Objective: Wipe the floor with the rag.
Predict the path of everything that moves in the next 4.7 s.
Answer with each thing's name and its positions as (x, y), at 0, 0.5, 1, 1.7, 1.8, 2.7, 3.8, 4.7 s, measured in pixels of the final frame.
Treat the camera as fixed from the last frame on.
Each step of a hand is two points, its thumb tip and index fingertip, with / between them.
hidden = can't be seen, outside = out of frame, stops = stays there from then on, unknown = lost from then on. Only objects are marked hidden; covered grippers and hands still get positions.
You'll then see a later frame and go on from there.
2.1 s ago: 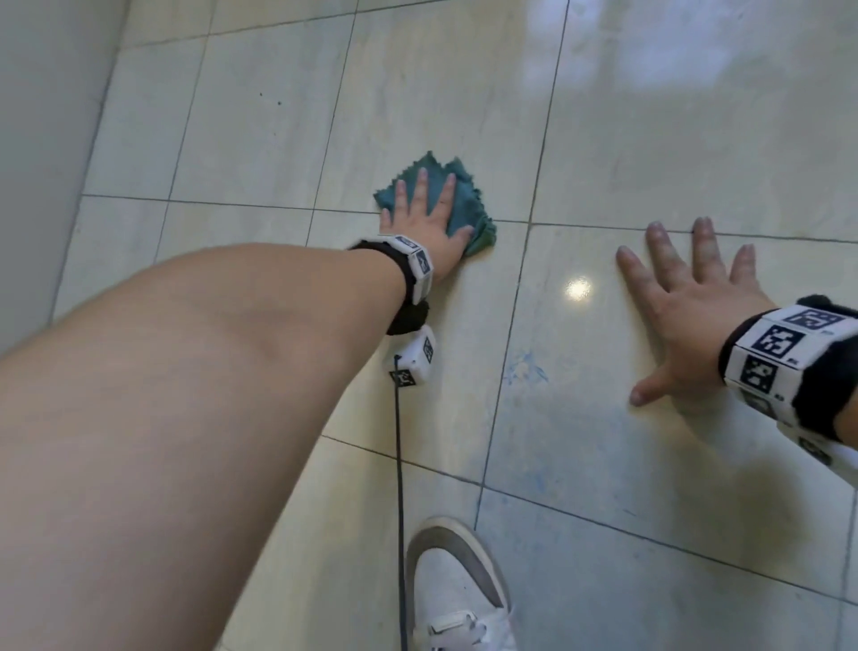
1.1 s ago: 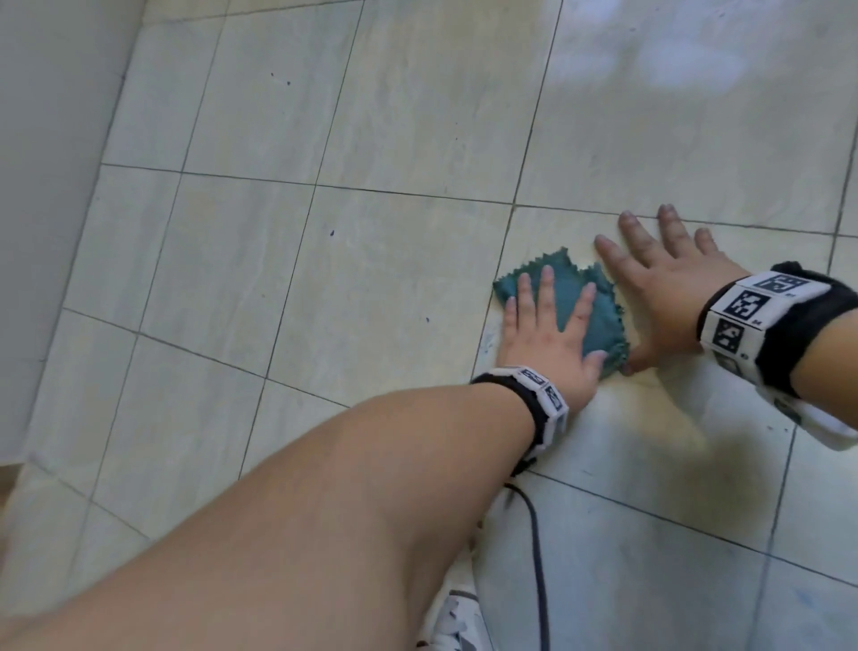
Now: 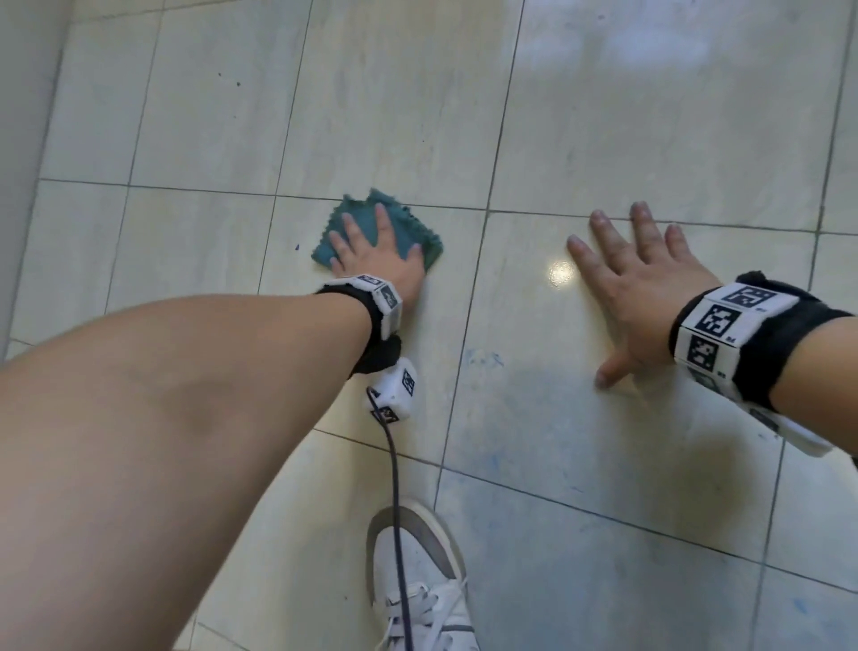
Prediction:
teal rag: (377, 235) (423, 215) (354, 299) (506, 374) (453, 376) (324, 381) (514, 247) (668, 214)
left hand: (415, 245)/(376, 203) (455, 235)/(430, 184) (387, 304)/(348, 267) (547, 394)/(508, 337) (495, 382)/(446, 339) (355, 359)/(307, 350) (557, 280)/(533, 209) (712, 261)/(705, 177)
right hand: (584, 391)/(573, 232) (557, 378)/(559, 227) (550, 378)/(559, 238) (576, 380)/(578, 254) (573, 383)/(575, 257) (504, 406)/(505, 271) (627, 396)/(671, 265) (707, 408)/(832, 274)

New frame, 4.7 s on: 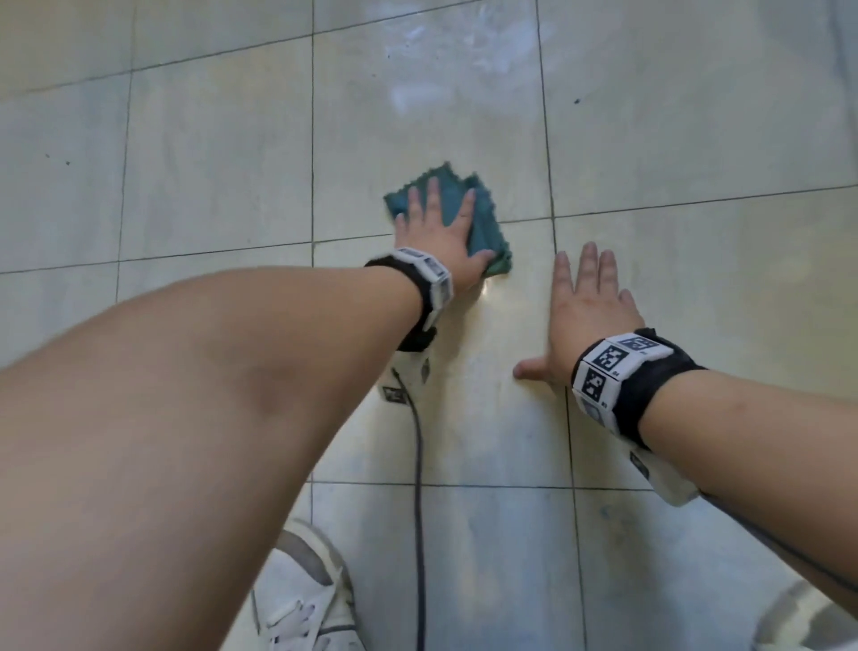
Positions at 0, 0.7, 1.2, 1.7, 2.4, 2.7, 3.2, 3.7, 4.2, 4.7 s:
teal rag: (448, 221) (439, 297) (477, 379) (487, 399) (485, 406) stops
left hand: (490, 252)/(471, 189) (477, 336)/(467, 264) (512, 425)/(502, 348) (537, 406)/(521, 340) unknown
right hand: (508, 371)/(564, 247) (516, 376)/(562, 248) (575, 394)/(562, 261) (568, 381)/(560, 266) unknown

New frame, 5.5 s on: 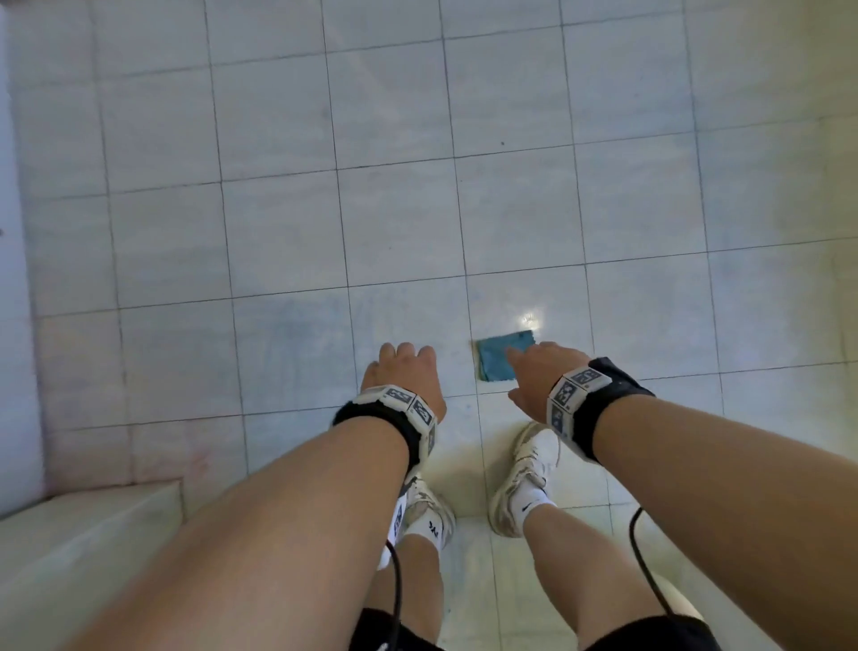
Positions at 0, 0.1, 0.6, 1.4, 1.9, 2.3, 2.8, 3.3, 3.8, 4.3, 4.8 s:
teal rag: (505, 357) (505, 357) (505, 357) (505, 357) (505, 357) (492, 344) (404, 341) (370, 302) (385, 359) (374, 331) (368, 329)
left hand: (429, 385)/(426, 355) (429, 387)/(424, 353) (428, 390)/(412, 359) (430, 383)/(408, 349) (421, 340)/(402, 305) (406, 353)/(383, 317) (349, 363)/(335, 322) stops
right hand: (513, 386)/(515, 364) (504, 386)/(505, 360) (502, 387)/(492, 344) (483, 362)/(491, 342) (458, 334)/(463, 304) (469, 362)/(482, 325) (392, 351)/(388, 321) (358, 317)/(357, 286) (382, 380)/(367, 349) (381, 348)/(369, 316) (366, 348)/(353, 319)

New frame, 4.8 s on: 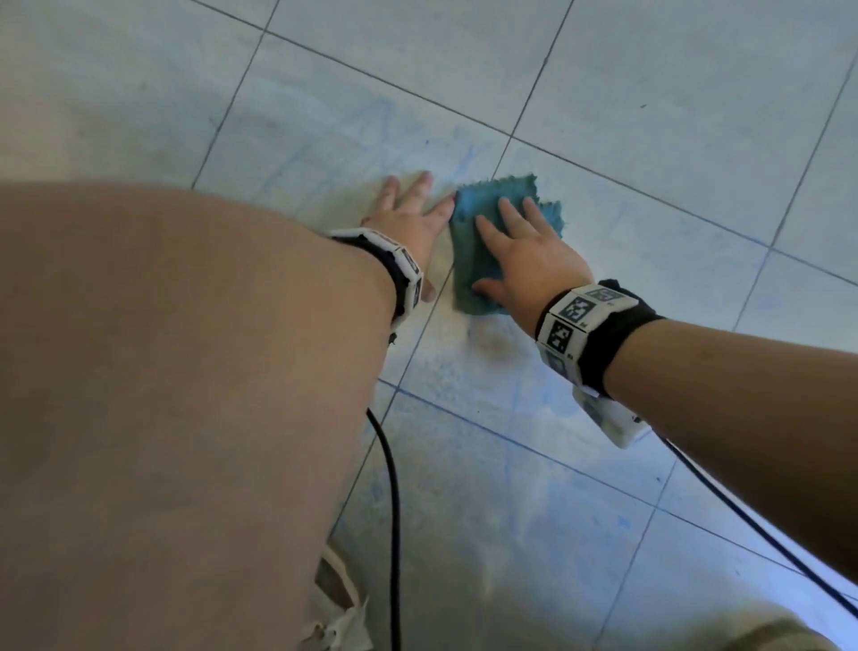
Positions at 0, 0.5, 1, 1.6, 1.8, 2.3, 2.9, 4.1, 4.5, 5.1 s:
teal rag: (504, 243) (487, 288) (654, 227) (695, 251) (585, 307) (621, 240) (656, 295) (741, 352) (575, 407) (804, 308)
left hand: (426, 293)/(447, 194) (426, 290)/(448, 193) (445, 312)/(467, 216) (454, 320)/(473, 227) (456, 322)/(478, 228) (452, 322)/(469, 226) (452, 323)/(469, 227) (519, 358)/(551, 260) (506, 328)/(566, 258) (562, 348)/(578, 253)
right hand: (475, 280)/(481, 208) (453, 328)/(456, 252) (601, 249)/(640, 188) (642, 269)/(685, 212) (528, 339)/(552, 270) (568, 258)/(599, 197) (598, 312)/(627, 251) (670, 356)/(722, 307) (518, 437)/(537, 367) (721, 303)/(784, 264)

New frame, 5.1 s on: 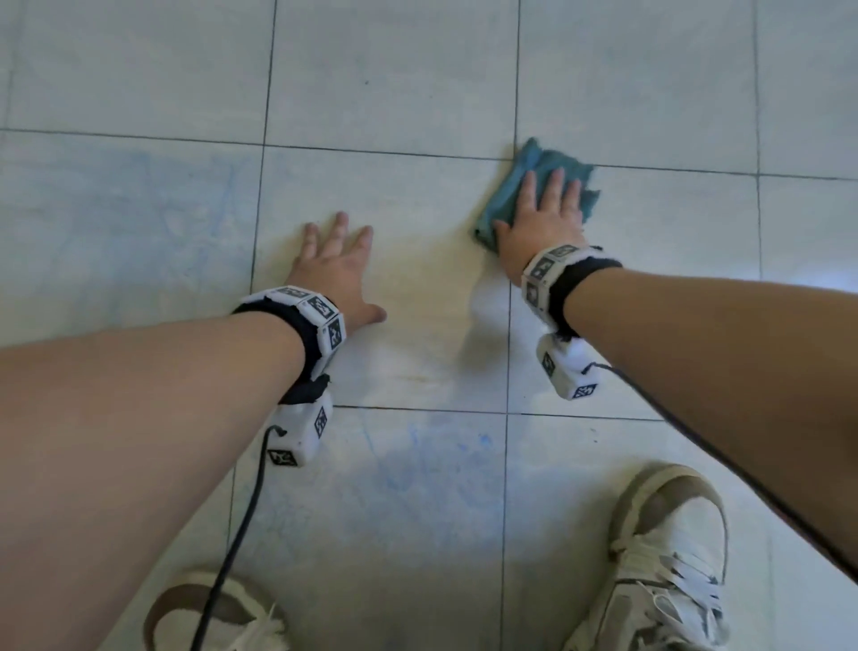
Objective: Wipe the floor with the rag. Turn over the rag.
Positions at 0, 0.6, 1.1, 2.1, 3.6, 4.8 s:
teal rag: (538, 199) (546, 192) (519, 206) (490, 156) (458, 233) (448, 164)
left hand: (384, 310)/(364, 223) (386, 304)/(365, 216) (386, 305)/(366, 215) (387, 304)/(368, 216) (384, 300)/(370, 216) (395, 139)/(406, 157)
right hand: (497, 221)/(532, 171) (508, 212)/(543, 165) (483, 231)/(511, 176) (454, 180)/(479, 129) (470, 220)/(473, 178) (423, 49)/(442, 81)

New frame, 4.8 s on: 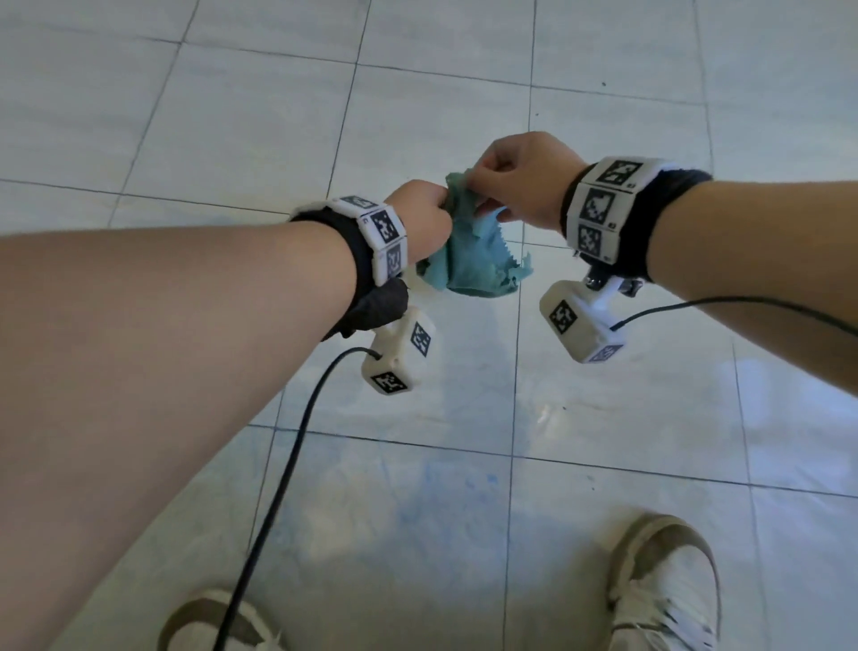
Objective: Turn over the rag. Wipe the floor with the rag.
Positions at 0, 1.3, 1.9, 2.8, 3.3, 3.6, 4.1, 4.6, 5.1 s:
teal rag: (473, 242) (425, 145) (443, 338) (455, 328) (485, 331) (491, 318) (497, 214) (545, 221) (552, 237)
left hand: (434, 222)/(440, 235) (398, 81)/(435, 104) (425, 363)/(432, 371) (433, 346)/(423, 319) (415, 326)/(404, 275) (409, 343)/(410, 262) stops
right hand: (461, 165)/(473, 186) (442, 137)/(458, 53) (474, 378)/(478, 373) (466, 335)/(487, 322) (510, 318)/(505, 265) (466, 347)/(478, 300) (474, 243)/(485, 202) (505, 246)/(529, 209) (517, 270)/(538, 223)

